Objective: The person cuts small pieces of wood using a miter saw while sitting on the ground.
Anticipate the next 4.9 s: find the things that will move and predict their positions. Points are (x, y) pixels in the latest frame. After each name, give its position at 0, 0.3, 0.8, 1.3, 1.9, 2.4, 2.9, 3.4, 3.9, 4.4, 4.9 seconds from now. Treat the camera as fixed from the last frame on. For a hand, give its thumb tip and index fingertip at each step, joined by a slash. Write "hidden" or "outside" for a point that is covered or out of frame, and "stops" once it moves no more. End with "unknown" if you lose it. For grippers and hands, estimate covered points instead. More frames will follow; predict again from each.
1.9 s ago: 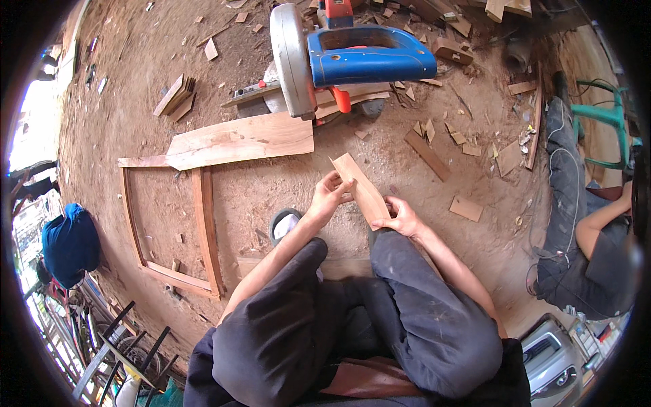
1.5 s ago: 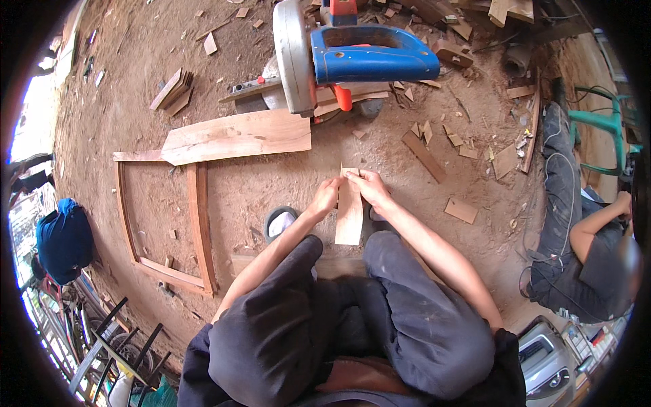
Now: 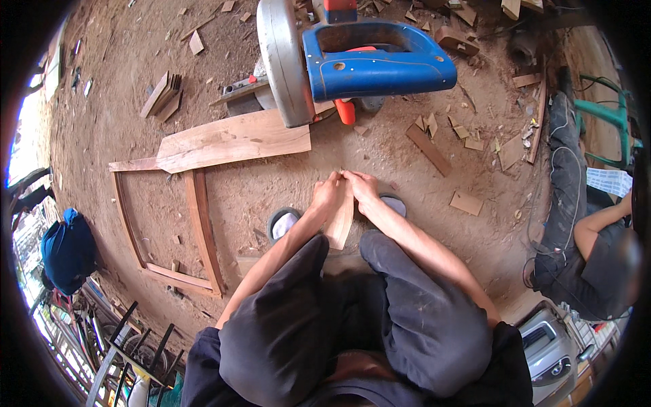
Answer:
thin light wooden slat: (341, 214) (344, 215) (347, 219) (343, 215) (336, 210) (333, 222) (328, 228) (325, 230) (327, 227) (328, 222) (330, 215)
left hand: (340, 177)/(343, 177) (343, 177)/(344, 179) (340, 175)/(347, 183) (340, 179)/(340, 195) (356, 189)/(350, 190) (358, 209)/(354, 205) (366, 220)/(358, 219) (366, 222)/(356, 221) (366, 220)/(356, 219) (364, 209)/(357, 207) (363, 201)/(359, 197)
right hand: (345, 171)/(342, 173) (345, 171)/(343, 171) (346, 176)/(343, 177) (349, 176)/(347, 180) (370, 185)/(375, 182) (368, 205)/(373, 205) (376, 218)/(382, 216) (375, 223)/(380, 220) (372, 221)/(380, 220) (375, 209)/(380, 208) (369, 198)/(370, 203)

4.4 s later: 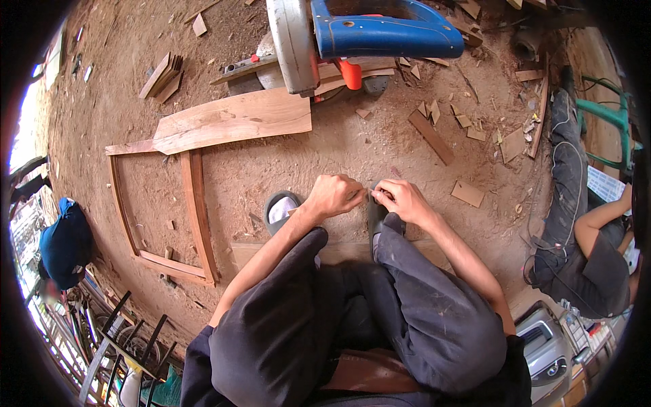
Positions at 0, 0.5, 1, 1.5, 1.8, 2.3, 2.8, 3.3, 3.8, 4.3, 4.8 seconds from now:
thin light wooden slat: (325, 207) (330, 201) (325, 201) (345, 161) (350, 166) (341, 151) (343, 152) (360, 144) (403, 116) (344, 164) (340, 148)
wide pale plank with pointed end: (234, 118) (234, 118) (234, 118) (234, 118) (234, 118) (234, 118) (234, 118) (223, 117) (203, 120) stops
left hand: (363, 194)/(356, 192) (363, 186)/(359, 182) (356, 192)/(357, 184) (324, 132)/(323, 131) (320, 142)/(322, 146) (305, 140)/(312, 140) (284, 136)/(292, 136) (242, 129)/(240, 124) (237, 151)/(235, 146) (270, 163)/(273, 154) (288, 170)/(283, 158)
right hand: (375, 194)/(380, 193) (369, 183)/(369, 188) (386, 181)/(386, 176) (383, 159)/(388, 137) (370, 171)/(371, 154) (385, 157)/(382, 147) (384, 161)/(383, 152) (398, 153)/(395, 145) (435, 128)/(434, 119) (380, 163)/(376, 149) (405, 69)/(408, 58)

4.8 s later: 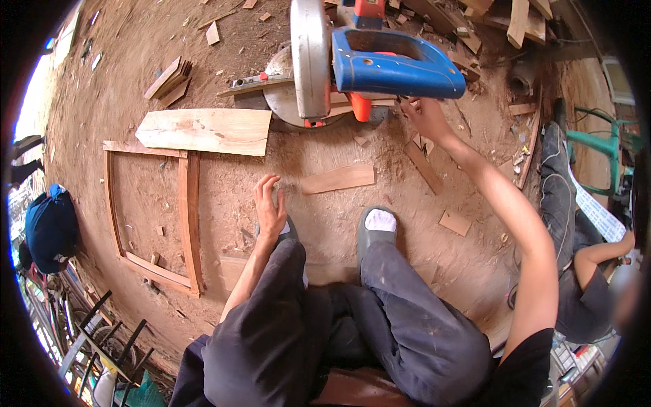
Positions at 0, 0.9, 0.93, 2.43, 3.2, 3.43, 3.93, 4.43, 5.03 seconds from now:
small stack of brown wooden slats: (346, 103) (344, 103) (344, 103) (346, 182) (345, 184) (344, 185) (343, 187) (343, 190) (327, 165)
left hand: (280, 191)/(277, 178) (277, 189)/(276, 183) (277, 189)/(276, 183) (305, 195)/(295, 171) (307, 192)/(300, 174) (305, 193)/(297, 173) (304, 194)/(300, 174) (306, 198)/(305, 179) (318, 188)/(317, 185)
right hand: (402, 101)/(405, 90) (380, 93)/(385, 90) (380, 92)/(385, 89) (386, 183)/(396, 162) (392, 182)/(399, 167) (391, 182)/(399, 168) (389, 181)/(394, 168) (388, 178)/(390, 168) (352, 140)/(354, 125)

